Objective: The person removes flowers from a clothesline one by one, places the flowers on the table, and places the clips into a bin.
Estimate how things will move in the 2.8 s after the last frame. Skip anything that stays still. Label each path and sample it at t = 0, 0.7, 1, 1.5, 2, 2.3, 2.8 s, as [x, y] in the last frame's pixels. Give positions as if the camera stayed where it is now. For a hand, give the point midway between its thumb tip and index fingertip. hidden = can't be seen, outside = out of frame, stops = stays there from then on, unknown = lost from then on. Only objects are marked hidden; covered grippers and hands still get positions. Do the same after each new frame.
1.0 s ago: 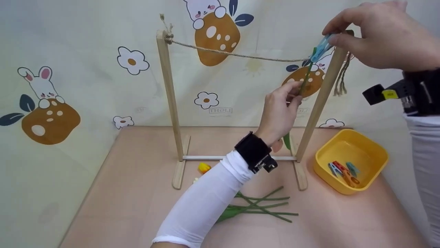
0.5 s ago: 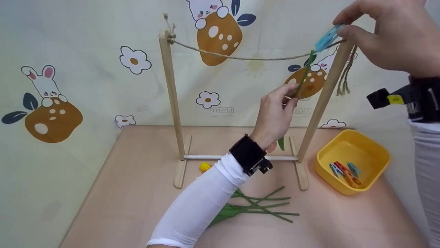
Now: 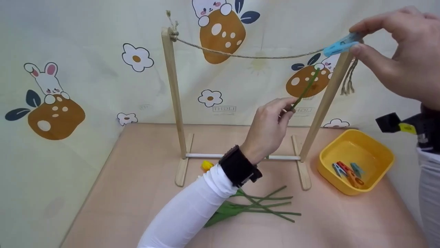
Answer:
light blue clothespin: [341, 45] [355, 111] [351, 135] [340, 162] [340, 168] [337, 167] [332, 168]
pale pink tulip with green stem: [282, 120] [268, 149] [259, 169] [247, 182] [241, 187] [240, 189] [239, 190]
left hand: [294, 109] [279, 149] [272, 170] [262, 189] [255, 196] [251, 199] [250, 200]
right hand: [356, 36] [363, 113] [356, 138] [338, 165] [336, 172] stops

